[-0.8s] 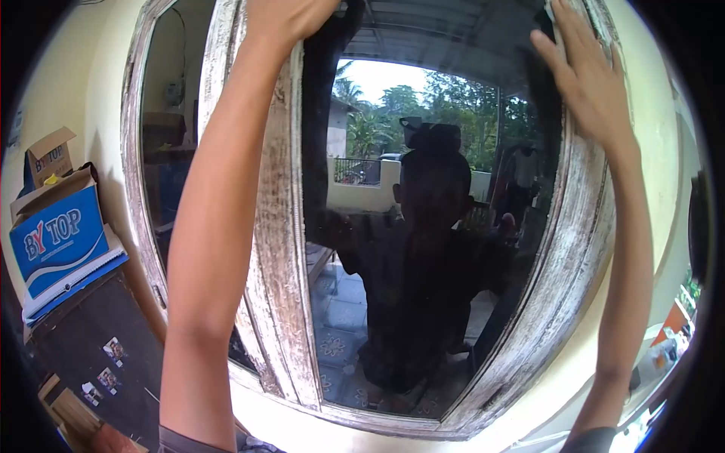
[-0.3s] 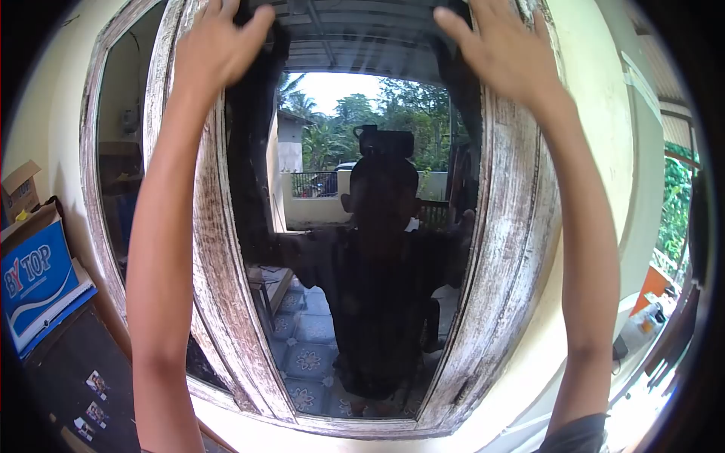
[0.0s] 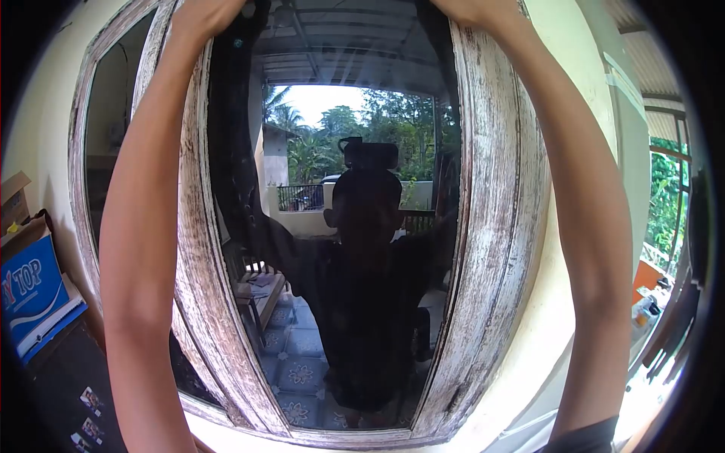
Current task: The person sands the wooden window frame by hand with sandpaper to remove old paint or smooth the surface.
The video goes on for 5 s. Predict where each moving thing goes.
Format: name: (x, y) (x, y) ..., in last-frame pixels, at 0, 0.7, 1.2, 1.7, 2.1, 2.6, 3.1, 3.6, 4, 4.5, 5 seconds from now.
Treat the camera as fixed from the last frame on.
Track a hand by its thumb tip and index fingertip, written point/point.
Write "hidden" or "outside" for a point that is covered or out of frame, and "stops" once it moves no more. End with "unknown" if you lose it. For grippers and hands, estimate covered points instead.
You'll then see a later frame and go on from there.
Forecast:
small piece of sandpaper: hidden (472, 155) (498, 159) (525, 173) (519, 213) (501, 301) (477, 376) (478, 378) (476, 382) (468, 402) (472, 398)
left hand: outside (191, 159)/(172, 116) (223, 215)/(198, 159) (229, 226)/(209, 179) (220, 281)/(198, 238) (245, 344)/(215, 313) (277, 387)/(242, 359) (275, 390)/(241, 369) (279, 402)/(245, 381) (288, 410)/(253, 393) (287, 422)/(257, 404)
right hand: outside (432, 202)/(478, 129) (456, 210)/(495, 151) (480, 239)/(525, 182) (471, 275)/(520, 217) (456, 354)/(502, 303) (441, 408)/(482, 360) (447, 414)/(476, 382) (433, 423)/(468, 386) (461, 415)/(467, 404) (428, 424)/(457, 403)

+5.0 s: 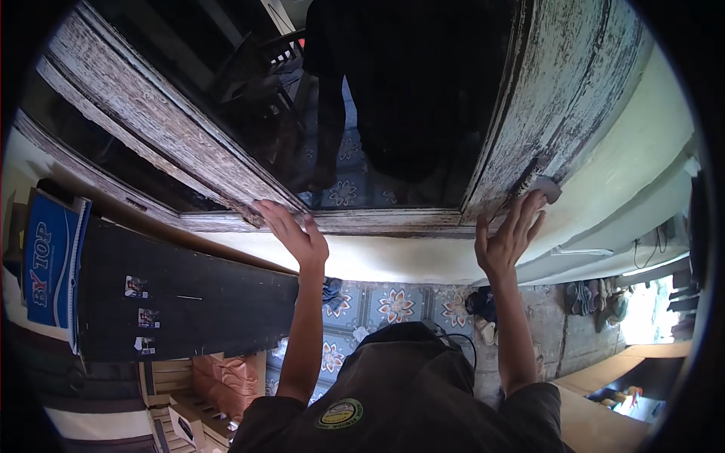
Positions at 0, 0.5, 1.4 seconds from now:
small piece of sandpaper: (544, 189) (499, 227) (522, 201)
left hand: (299, 210)/(259, 195) (323, 222)/(285, 210) (309, 220)/(273, 209)
right hand: (484, 212)/(524, 189) (472, 231)/(498, 214) (463, 217)/(511, 198)

